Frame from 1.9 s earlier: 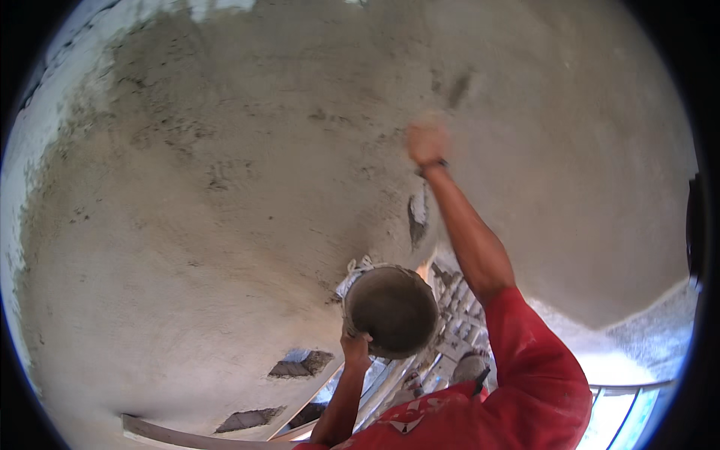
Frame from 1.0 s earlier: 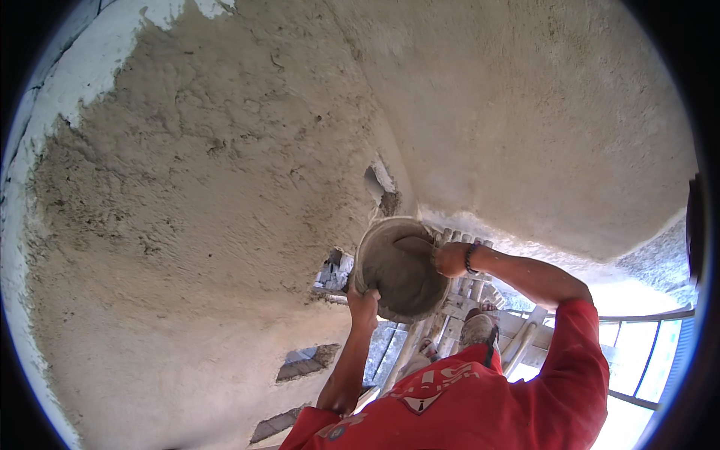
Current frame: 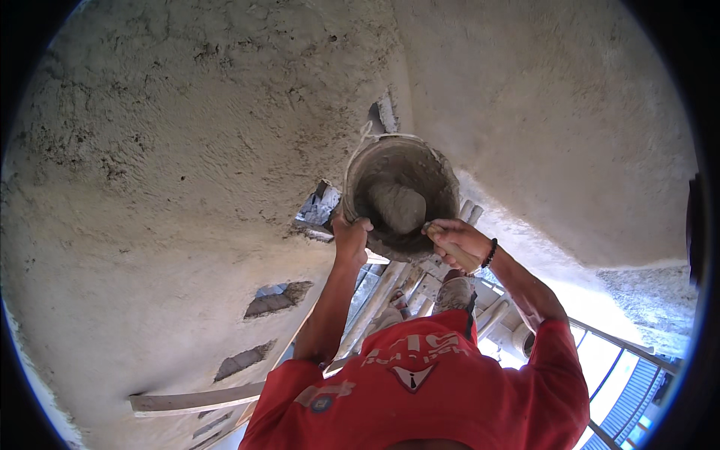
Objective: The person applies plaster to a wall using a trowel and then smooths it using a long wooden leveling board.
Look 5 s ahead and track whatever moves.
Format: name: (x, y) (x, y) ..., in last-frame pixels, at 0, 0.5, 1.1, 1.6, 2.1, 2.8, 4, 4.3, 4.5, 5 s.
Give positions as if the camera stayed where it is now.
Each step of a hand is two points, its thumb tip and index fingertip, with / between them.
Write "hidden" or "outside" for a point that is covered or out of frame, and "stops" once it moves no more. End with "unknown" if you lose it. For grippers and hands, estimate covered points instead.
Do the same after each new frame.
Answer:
mortar bucket with rope handle: (401, 197) (407, 187) (397, 212) (386, 231) (432, 204) (429, 199) (381, 214) (378, 228) (389, 225) (430, 215)
wooden-handled trowel: (425, 227) (441, 211) (595, 135) (441, 104) (469, 188) (442, 234) (574, 103) (422, 90) (466, 156) (450, 202)
left hand: (369, 225)/(359, 194) (379, 217)/(369, 192) (374, 242)/(362, 223) (372, 262)/(357, 244) (406, 223)/(396, 200) (399, 216)/(392, 189) (357, 245)/(345, 225) (358, 258)/(346, 240) (368, 255)/(358, 235) (401, 235)/(391, 203)
right hand: (437, 237)/(427, 234) (459, 225)/(441, 218) (575, 135)/(583, 126) (440, 130)/(444, 113) (484, 211)/(481, 199) (457, 240)/(446, 240) (545, 102)/(557, 95) (425, 117)/(427, 96) (465, 186)/(468, 165) (466, 226)/(462, 217)

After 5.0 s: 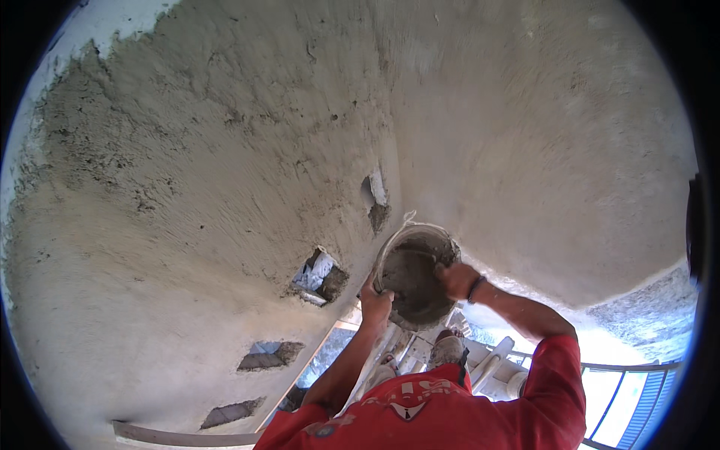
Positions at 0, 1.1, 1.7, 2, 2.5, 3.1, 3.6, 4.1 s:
mortar bucket with rope handle: (416, 276) (393, 278) (377, 274) (363, 267) (354, 280) (360, 281) (379, 272) (389, 280)
wooden-handled trowel: (434, 263) (402, 308) (399, 305) (396, 276) (554, 146) (407, 165) (416, 251) (416, 288)
left hand: (390, 295)/(381, 267) (363, 297)/(353, 271) (350, 298)/(344, 274) (343, 293)/(333, 270) (330, 305)/(320, 283) (341, 307)/(332, 288) (352, 294)/(345, 269) (352, 292)/(349, 264)
right hand: (449, 284)/(446, 276) (408, 314)/(406, 313) (411, 312)/(401, 312) (417, 291)/(398, 284) (540, 149)/(540, 140) (405, 201)/(411, 172) (423, 274)/(425, 265) (439, 298)/(434, 287)

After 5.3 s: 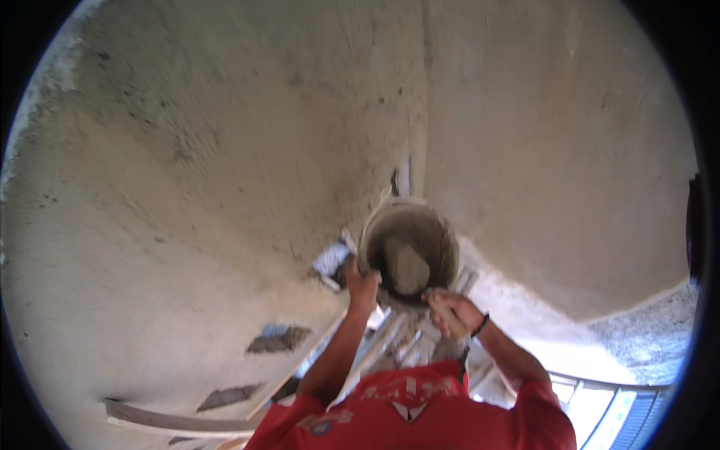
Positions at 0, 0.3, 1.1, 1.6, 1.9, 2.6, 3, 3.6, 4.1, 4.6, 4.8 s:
mortar bucket with rope handle: (408, 252) (398, 253) (379, 273) (405, 259) (420, 249) (429, 261) (426, 257) (423, 263) (422, 268) (442, 275) (439, 273)
wooden-handled trowel: (425, 292) (462, 245) (420, 71) (455, 241) (443, 250) (446, 265) (438, 282) (438, 280) (439, 288) (449, 301) (442, 306)
left hand: (377, 276)/(370, 252) (369, 275)/(363, 251) (357, 300)/(345, 277) (376, 279)/(367, 260) (394, 280)/(383, 251) (390, 272)/(386, 245) (391, 268)/(385, 239) (395, 277)/(382, 256) (389, 285)/(384, 260) (413, 286)/(406, 261) (414, 286)/(407, 260)
right hand: (440, 297)/(427, 298) (479, 258)/(461, 250) (423, 89)/(434, 74) (469, 260)/(458, 246) (443, 268)/(445, 268) (468, 274)/(464, 267) (455, 299)/(453, 292) (451, 293)/(452, 292) (450, 304)/(450, 296) (456, 315)/(459, 313) (447, 317)/(447, 317)

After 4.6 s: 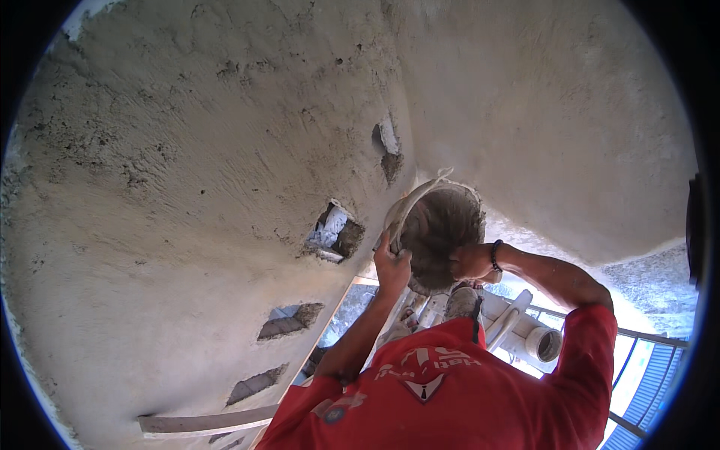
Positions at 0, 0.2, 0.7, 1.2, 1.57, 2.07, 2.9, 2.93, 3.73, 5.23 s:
mortar bucket with rope handle: (436, 235) (433, 234) (410, 213) (403, 210) (393, 211) (376, 228) (398, 227) (398, 229) (416, 230) (420, 231)
wooden-handled trowel: (449, 262) (441, 269) (426, 248) (423, 244) (426, 219) (570, 112) (465, 213) (464, 215) (436, 211) (433, 253)
left hand: (407, 251)/(396, 225) (408, 251)/(397, 225) (382, 241)/(367, 214) (377, 237)/(367, 213) (372, 241)/(358, 215) (356, 261)/(342, 238) (378, 258)/(366, 237) (378, 259)/(366, 236) (381, 246)/(374, 220) (396, 247)/(384, 226)
right hand: (458, 276)/(462, 273) (447, 281)/(448, 280) (440, 258)/(426, 253) (436, 256)/(425, 252) (448, 236)/(426, 222) (527, 97)/(539, 92) (465, 252)/(466, 232) (463, 255)/(464, 234) (457, 236)/(454, 226) (446, 265)/(448, 262)

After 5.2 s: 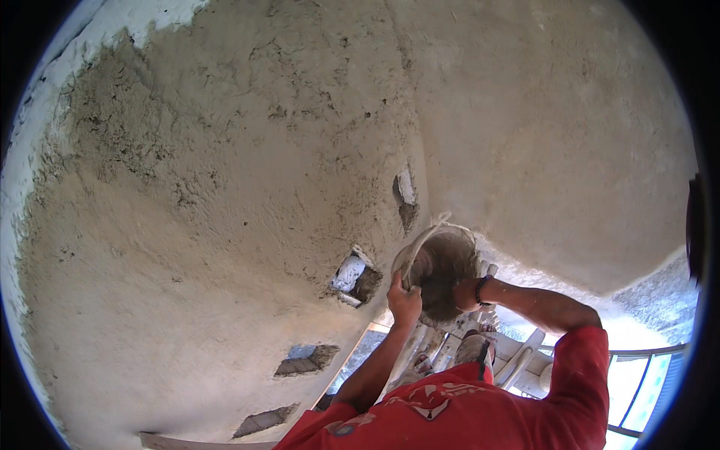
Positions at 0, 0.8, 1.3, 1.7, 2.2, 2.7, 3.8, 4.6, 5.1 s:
mortar bucket with rope handle: (439, 272) (443, 269) (443, 256) (444, 237) (448, 234) (428, 238) (425, 253) (436, 252) (437, 249)
wooden-handled trowel: (450, 294) (453, 299) (447, 289) (466, 272) (466, 262) (495, 197) (471, 188) (462, 238) (450, 255)
left hand: (416, 287)/(406, 269) (418, 285)/(406, 260) (420, 278)/(406, 254) (419, 267)/(405, 244) (426, 260)/(414, 239) (410, 265)/(394, 246) (405, 281)/(391, 265) (407, 269)/(399, 247) (410, 269)/(401, 248)
right hand: (463, 304)/(465, 301) (459, 310)/(462, 310) (459, 293)/(449, 294) (483, 278)/(464, 276) (482, 266)/(465, 268) (512, 214)/(493, 198) (477, 222)/(476, 198) (478, 255)/(473, 247) (470, 267)/(463, 254)

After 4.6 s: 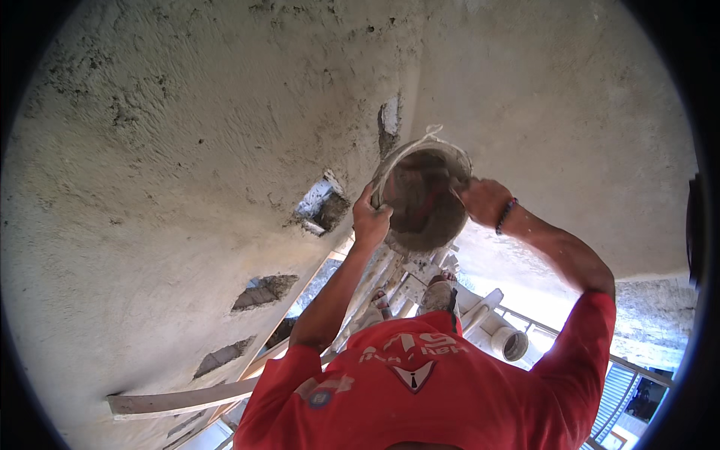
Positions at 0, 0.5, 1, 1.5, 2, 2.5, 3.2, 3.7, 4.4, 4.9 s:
mortar bucket with rope handle: (421, 195) (422, 192) (421, 193) (422, 192) (418, 187) (394, 186) (380, 214) (401, 208) (434, 191) (427, 194)
wooden-handled trowel: (451, 186) (434, 200) (434, 222) (442, 205) (430, 231) (487, 169) outside (476, 166) (464, 214) (442, 190)
left hand: (386, 207)/(380, 181) (389, 208)/(382, 183) (397, 213)/(382, 189) (396, 219)/(388, 185) (385, 202)/(375, 172) (367, 211)/(354, 186) (358, 245)/(340, 223) (374, 232)/(362, 213) (396, 205)/(389, 176) (392, 211)/(382, 182)
right hand: (466, 208)/(461, 197) (455, 219)/(449, 203) (448, 234)/(446, 223) (454, 224)/(452, 221) (455, 232)/(430, 236) (507, 192)/(485, 172) outside (483, 197)/(479, 177) (484, 218)/(473, 209) (469, 216)/(456, 202)

